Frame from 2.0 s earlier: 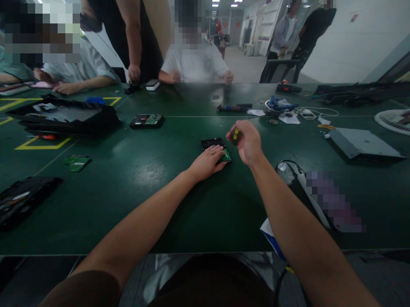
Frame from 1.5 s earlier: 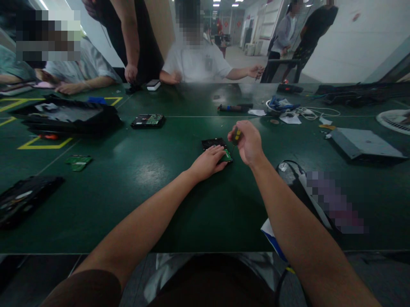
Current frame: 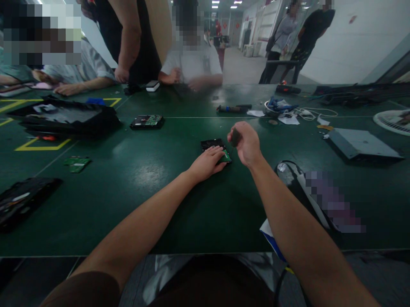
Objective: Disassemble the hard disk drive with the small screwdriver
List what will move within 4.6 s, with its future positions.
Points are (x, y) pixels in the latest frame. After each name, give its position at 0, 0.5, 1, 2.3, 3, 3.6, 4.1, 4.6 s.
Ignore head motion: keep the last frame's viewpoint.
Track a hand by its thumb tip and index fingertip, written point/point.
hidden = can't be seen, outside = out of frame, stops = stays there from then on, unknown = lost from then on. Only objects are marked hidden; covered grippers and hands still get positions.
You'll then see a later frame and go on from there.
right hand: (238, 120)/(236, 129) (239, 119)/(236, 129) (241, 118)/(235, 129) (239, 119)/(235, 128) (245, 116)/(232, 128) stops

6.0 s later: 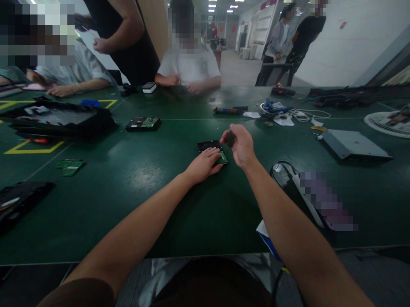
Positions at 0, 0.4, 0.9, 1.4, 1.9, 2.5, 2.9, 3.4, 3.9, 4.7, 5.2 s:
right hand: (234, 122)/(230, 131) (237, 121)/(230, 131) (239, 120)/(229, 132) (232, 122)/(227, 129) (241, 118)/(228, 130) (235, 121)/(231, 131) (241, 118)/(229, 128) (243, 118)/(228, 128) (241, 119)/(226, 130) (233, 122)/(230, 131) (236, 121)/(229, 130)

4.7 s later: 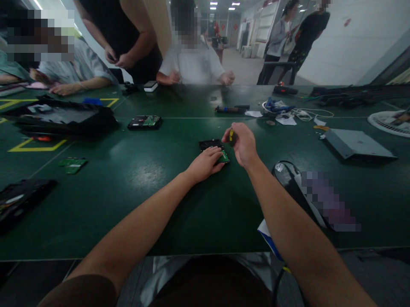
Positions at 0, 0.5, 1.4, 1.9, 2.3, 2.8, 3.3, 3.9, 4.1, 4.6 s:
right hand: (235, 121)/(232, 130) (237, 120)/(231, 130) (243, 117)/(229, 131) (242, 116)/(227, 130) (237, 120)/(230, 129) (239, 118)/(231, 131) (238, 119)/(230, 130) (240, 119)/(231, 128) stops

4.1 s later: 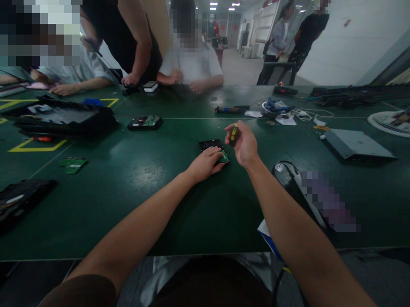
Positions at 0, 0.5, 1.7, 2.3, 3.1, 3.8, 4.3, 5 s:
right hand: (243, 118)/(229, 129) (242, 117)/(231, 131) (236, 120)/(231, 131) (235, 121)/(231, 131) (243, 118)/(229, 130) (234, 122)/(231, 131) stops

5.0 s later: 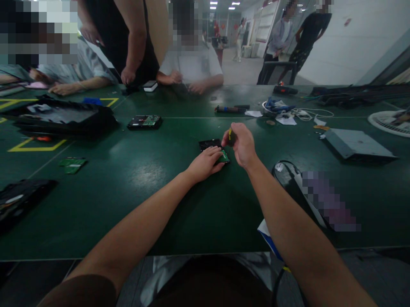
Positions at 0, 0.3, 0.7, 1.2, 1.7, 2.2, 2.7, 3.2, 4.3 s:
right hand: (234, 121)/(231, 130) (238, 119)/(229, 130) (242, 118)/(228, 131) stops

